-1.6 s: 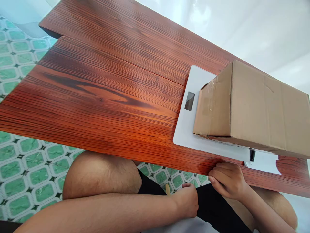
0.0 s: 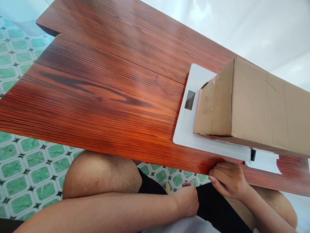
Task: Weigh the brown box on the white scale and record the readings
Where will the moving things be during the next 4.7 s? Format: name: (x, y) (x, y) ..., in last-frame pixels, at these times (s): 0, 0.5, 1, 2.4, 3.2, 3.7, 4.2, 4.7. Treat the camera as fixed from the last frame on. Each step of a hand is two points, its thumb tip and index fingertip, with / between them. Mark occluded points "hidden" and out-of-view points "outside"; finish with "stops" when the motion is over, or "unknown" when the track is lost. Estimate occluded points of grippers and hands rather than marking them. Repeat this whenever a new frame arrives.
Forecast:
left hand: (192, 204)/(188, 201) (190, 204)/(188, 201) (192, 205)/(185, 199) (193, 205)/(186, 201) (192, 206)/(185, 201) (192, 206)/(186, 202) (191, 206)/(183, 200) (191, 207)/(178, 199)

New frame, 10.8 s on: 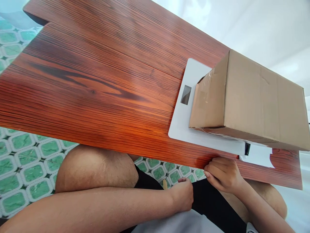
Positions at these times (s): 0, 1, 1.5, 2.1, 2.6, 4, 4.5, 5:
brown cardboard box: (249, 102) (249, 102) (249, 102) (249, 102) (248, 111) (286, 105) (214, 36) (133, 37)
right hand: (206, 170)/(207, 175) (262, 187)/(246, 184) outside (309, 148)/(288, 121) (305, 147)/(274, 124) unknown

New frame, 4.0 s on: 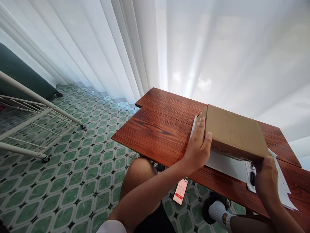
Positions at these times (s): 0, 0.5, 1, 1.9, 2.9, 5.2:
brown cardboard box: (232, 134) (199, 113) (173, 113) (169, 118) (170, 120) (190, 123)
left hand: (209, 132)/(205, 117) (171, 112)/(173, 99) (147, 107)/(149, 98) (147, 111)/(147, 106) (156, 113)/(156, 101) (220, 191)/(213, 191)

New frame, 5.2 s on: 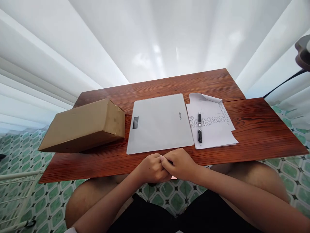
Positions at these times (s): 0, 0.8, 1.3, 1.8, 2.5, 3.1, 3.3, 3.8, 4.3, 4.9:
black pen: (200, 127) (200, 127) (200, 127) (205, 123) (237, 120) (235, 119) stops
left hand: (171, 169)/(165, 173) (210, 173)/(200, 170) (228, 162)/(228, 159) (224, 160)/(227, 156) (224, 157)/(224, 156) stops
right hand: (161, 159)/(171, 168) (198, 117)/(204, 127) (206, 118)/(199, 116) (210, 115)/(203, 112) (210, 119)/(219, 124) (212, 116)/(219, 123) stops

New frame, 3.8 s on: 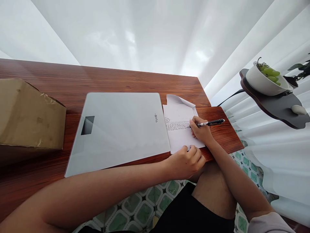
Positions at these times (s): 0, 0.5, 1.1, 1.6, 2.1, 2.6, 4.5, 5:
black pen: (208, 124) (208, 123) (208, 122) (192, 120) (186, 114) (181, 119) stops
left hand: (197, 162)/(195, 160) (197, 161)/(196, 160) (196, 162)/(196, 160) (196, 161)/(195, 159) (197, 161)/(196, 159) (198, 161)/(197, 160) (23, 182)/(46, 170) outside
right hand: (189, 120)/(195, 128) (189, 121)/(195, 128) (189, 121)/(195, 128) (195, 116)/(196, 113) (194, 117)/(194, 113) (187, 113)/(185, 117) (188, 122)/(185, 125) (142, 133)/(144, 138)

